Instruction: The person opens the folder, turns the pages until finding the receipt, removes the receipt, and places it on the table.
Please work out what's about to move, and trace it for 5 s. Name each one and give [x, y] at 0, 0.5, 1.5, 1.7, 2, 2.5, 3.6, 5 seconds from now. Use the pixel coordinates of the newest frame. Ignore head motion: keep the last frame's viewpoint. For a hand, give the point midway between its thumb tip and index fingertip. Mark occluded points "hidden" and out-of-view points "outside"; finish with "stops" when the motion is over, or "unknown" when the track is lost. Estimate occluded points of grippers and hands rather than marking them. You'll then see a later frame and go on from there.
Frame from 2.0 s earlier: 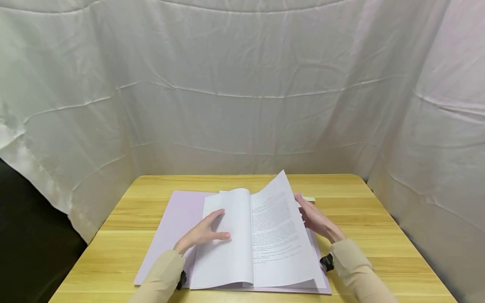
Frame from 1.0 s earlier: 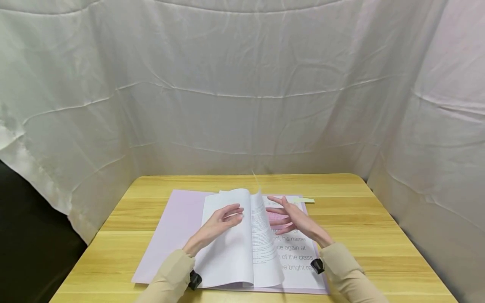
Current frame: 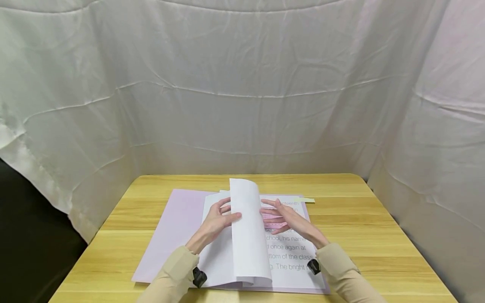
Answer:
white printed page: [249, 228] [240, 228] [228, 233] [227, 234] [226, 235] stops
left hand: [239, 206] [225, 204] [213, 210] [215, 212] [217, 216] [222, 220] unknown
right hand: [269, 201] [276, 205] [292, 212] [291, 213] [290, 212] [289, 212] [286, 216] [294, 214]

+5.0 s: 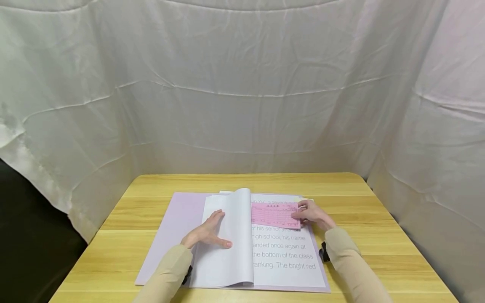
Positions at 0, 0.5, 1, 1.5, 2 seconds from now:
pink paper receipt: [275, 215] [278, 212] [283, 209] [289, 205] [297, 206]
right hand: [294, 214] [297, 210] [302, 207] [309, 204] [318, 206]

